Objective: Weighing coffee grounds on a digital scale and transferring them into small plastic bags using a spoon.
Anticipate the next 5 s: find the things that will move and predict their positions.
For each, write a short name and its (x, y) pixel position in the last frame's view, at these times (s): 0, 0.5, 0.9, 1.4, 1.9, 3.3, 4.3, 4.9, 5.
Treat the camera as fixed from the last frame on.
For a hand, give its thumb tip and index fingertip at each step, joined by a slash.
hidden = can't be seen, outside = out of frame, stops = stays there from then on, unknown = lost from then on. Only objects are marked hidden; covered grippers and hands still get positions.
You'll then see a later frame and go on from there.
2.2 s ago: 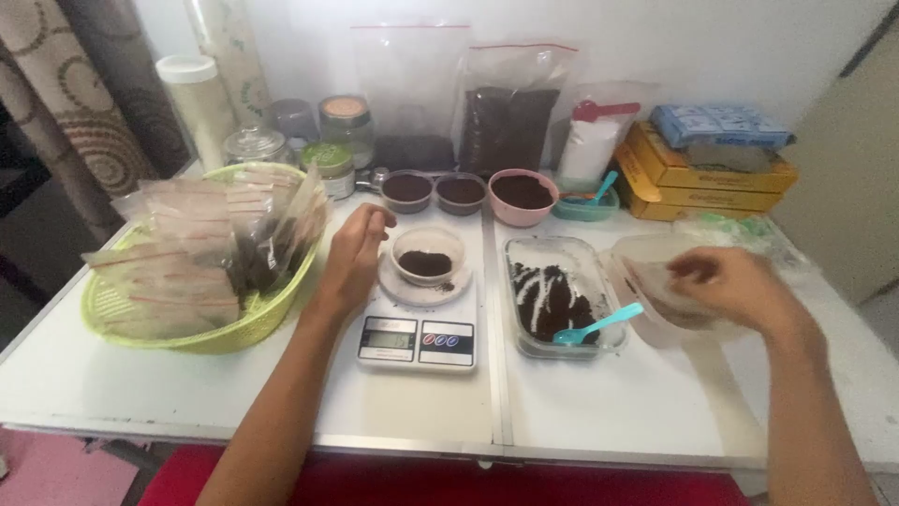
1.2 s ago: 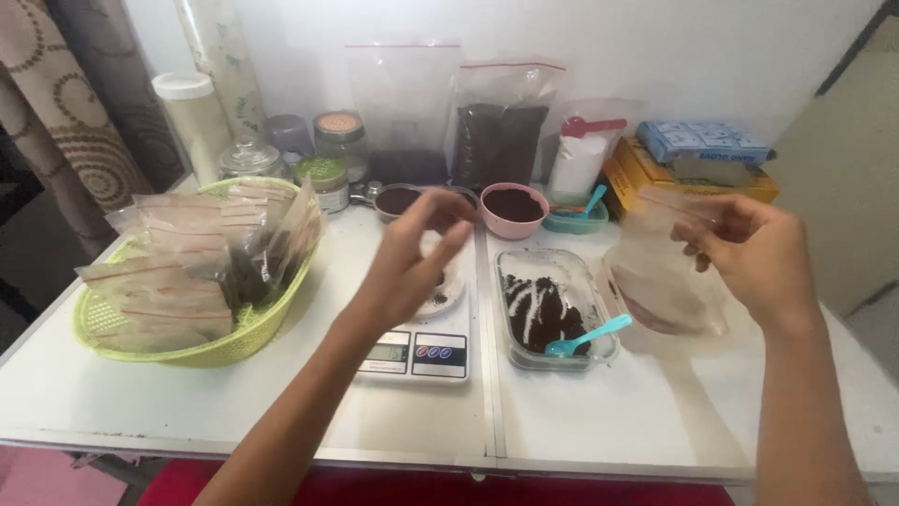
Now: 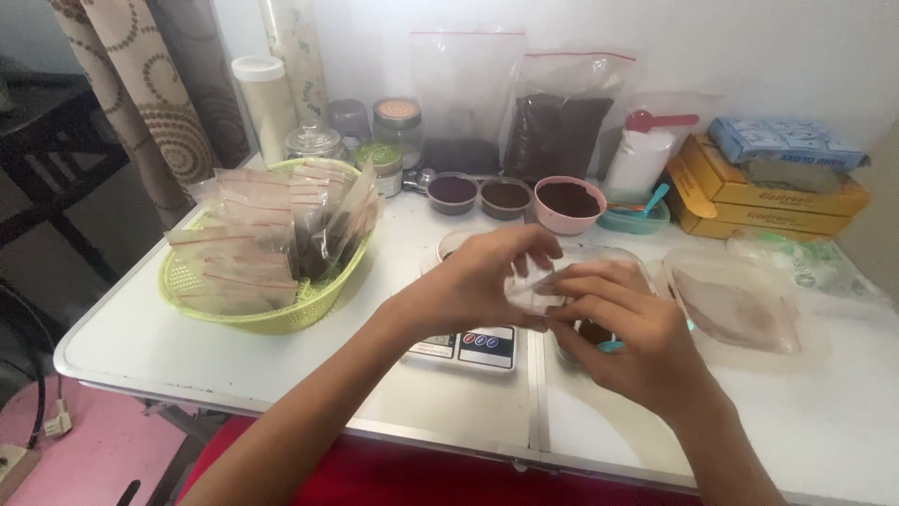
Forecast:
small clear zip bag: (538, 291) (538, 299) (537, 314) (509, 275) (459, 202) (417, 264) stops
teal plastic spoon: (625, 343) (625, 343) (625, 343) (625, 343) (630, 345) (498, 259) (474, 251) (508, 248) (510, 252)
left hand: (542, 331)/(558, 259) (519, 335)/(559, 294) (539, 358)/(539, 323) (525, 306)/(537, 272) (491, 224)/(484, 204) (441, 267)/(426, 241) (455, 270)/(432, 245) (446, 270)/(426, 245) (445, 270)/(426, 245)
right hand: (549, 323)/(555, 317) (543, 331)/(560, 332) (569, 329)/(547, 323) (604, 297)/(605, 273) (643, 336)/(675, 329) (506, 256)/(501, 258) (496, 246)/(483, 247) (523, 247)/(517, 242) (525, 251)/(522, 246)

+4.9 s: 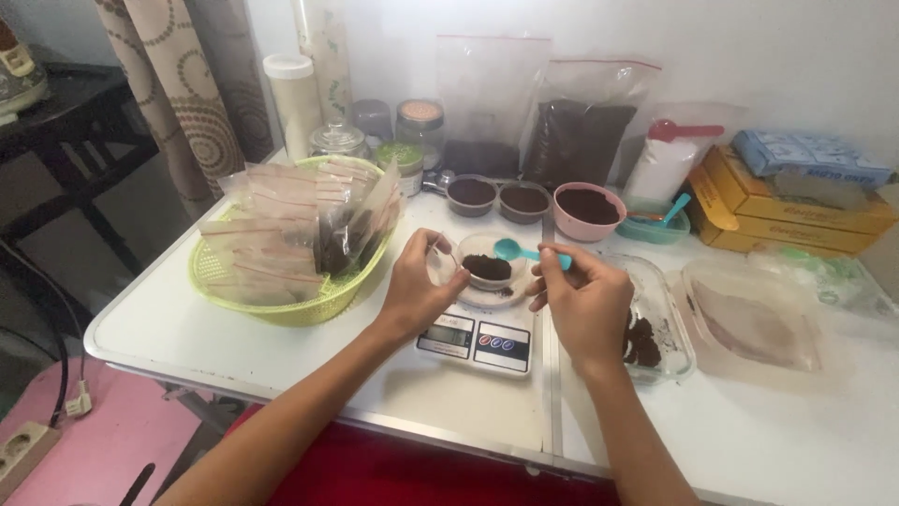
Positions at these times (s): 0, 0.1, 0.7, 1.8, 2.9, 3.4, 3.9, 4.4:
teal plastic spoon: (531, 254) (533, 259) (506, 272) (483, 265) (525, 266) (515, 256) (485, 264) (511, 260)
right hand: (546, 255)/(540, 249) (547, 259)/(544, 253) (512, 272)/(505, 267) (498, 274)/(491, 261) (534, 266)/(527, 266) (535, 253)/(522, 256) (500, 267)/(495, 257) (521, 262)/(522, 257)

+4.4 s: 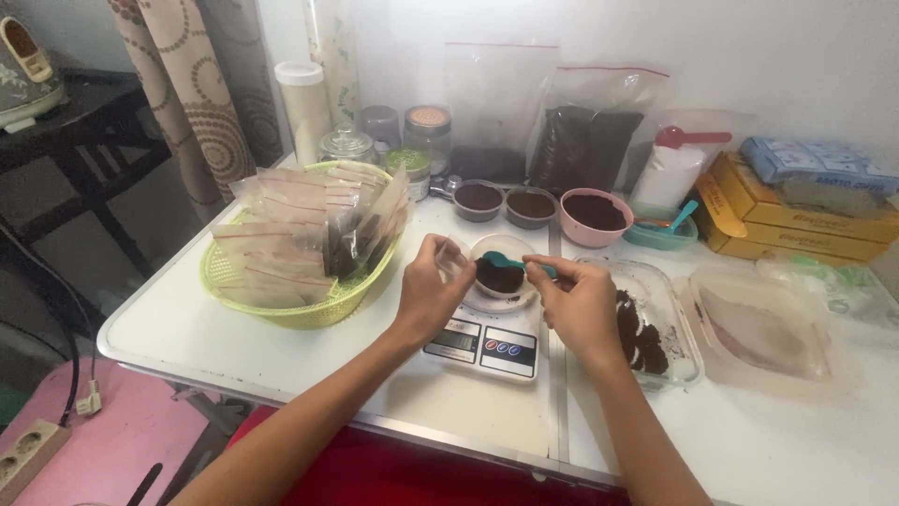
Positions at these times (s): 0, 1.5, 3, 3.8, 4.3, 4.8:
teal plastic spoon: (518, 264) (547, 253) (514, 276) (517, 274) (532, 273) (521, 295)
right hand: (529, 266)/(530, 262) (563, 253)/(555, 253) (527, 287)/(520, 272) (525, 284)/(514, 274) (537, 281)/(534, 274) (529, 306)/(524, 297)

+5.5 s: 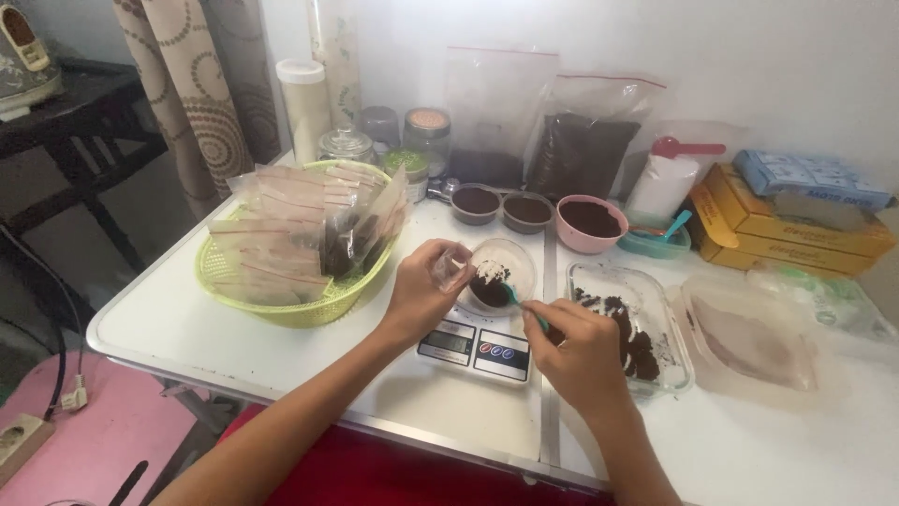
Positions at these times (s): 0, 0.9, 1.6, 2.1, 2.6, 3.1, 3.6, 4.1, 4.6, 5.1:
teal plastic spoon: (523, 306) (539, 259) (469, 270) (530, 260) (508, 277) (508, 290) (510, 295) (516, 278) (511, 286) (520, 275)
left hand: (476, 265)/(468, 254) (473, 272)/(458, 256) (481, 268)/(458, 260) (462, 270)/(450, 259) (469, 266)/(462, 260) (466, 267)/(463, 259) stops
right hand: (529, 314)/(523, 307) (563, 255)/(554, 254) (476, 272)/(468, 261) (549, 258)/(542, 249) (517, 281)/(517, 272) (515, 296)/(517, 293) (510, 310)/(515, 306) (524, 286)/(527, 282) (519, 291)/(524, 289) (519, 282)/(530, 280)

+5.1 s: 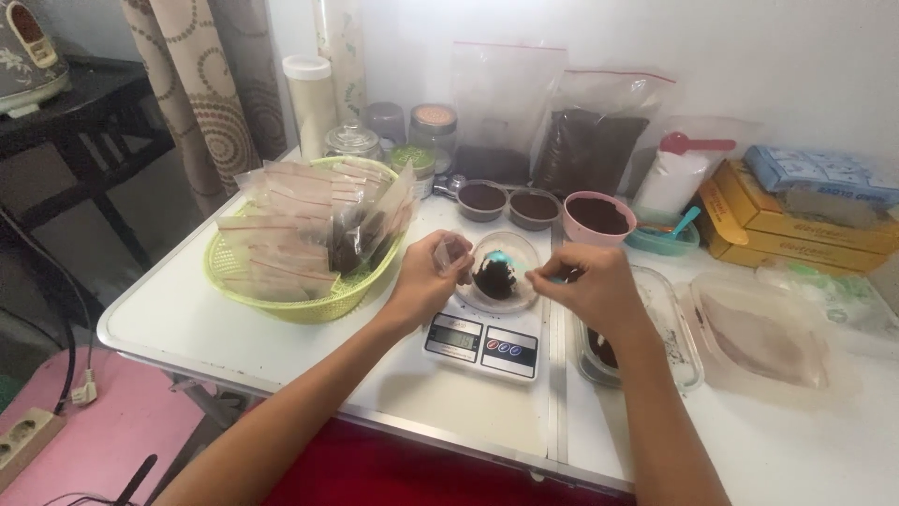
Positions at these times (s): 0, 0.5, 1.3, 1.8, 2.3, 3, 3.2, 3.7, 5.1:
small clear zip bag: (448, 254) (449, 254) (448, 248) (434, 243) (434, 241) (435, 247) (438, 251) (445, 254) (444, 256)
small clear plastic cup of coffee grounds: (500, 267) (502, 267) (501, 258) (490, 241) (490, 246) (489, 267) stops
left hand: (475, 259)/(473, 250) (478, 257)/(475, 248) (472, 251)/(469, 242) (457, 241)/(454, 234) (463, 241)/(456, 235) (460, 253)/(455, 248) (458, 259)/(452, 254) (468, 268)/(458, 257) (462, 266)/(453, 255)
right hand: (527, 279)/(538, 276) (524, 274)/(537, 276) (525, 279)/(538, 276) (532, 266)/(541, 270) (523, 272)/(528, 277) (538, 264)/(545, 271) (537, 265)/(544, 273) (545, 258)/(549, 268) (530, 262)/(528, 254)

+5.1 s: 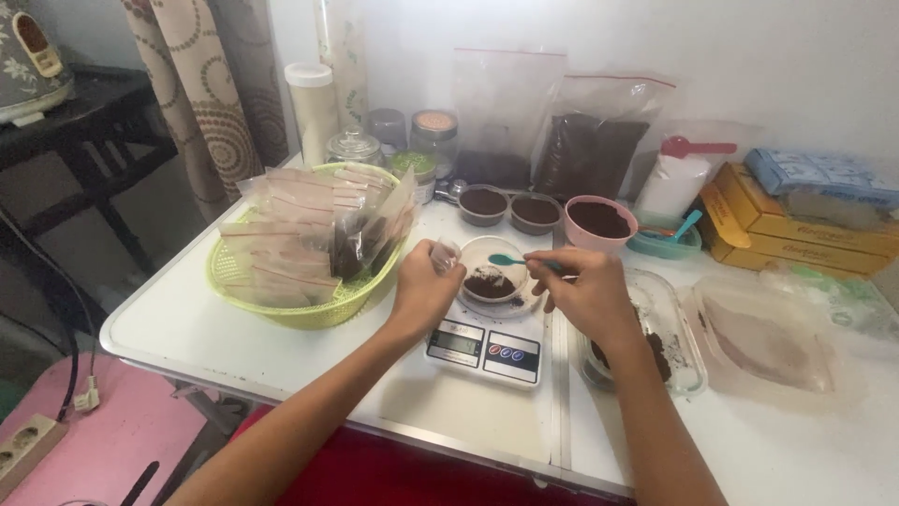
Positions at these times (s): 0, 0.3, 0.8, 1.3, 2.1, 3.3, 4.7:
teal plastic spoon: (524, 261) (513, 259) (508, 271) (508, 261) (503, 279) (507, 269) (516, 257)
small clear plastic cup of coffee grounds: (490, 271) (487, 266) (491, 267) (489, 262) (492, 263) (492, 263) (490, 251)
right hand: (530, 265)/(528, 257) (519, 269)/(515, 257) (515, 276)/(510, 270) (511, 270)/(508, 262) (506, 289)/(502, 278) (513, 279)/(507, 266) (524, 268)/(522, 260)

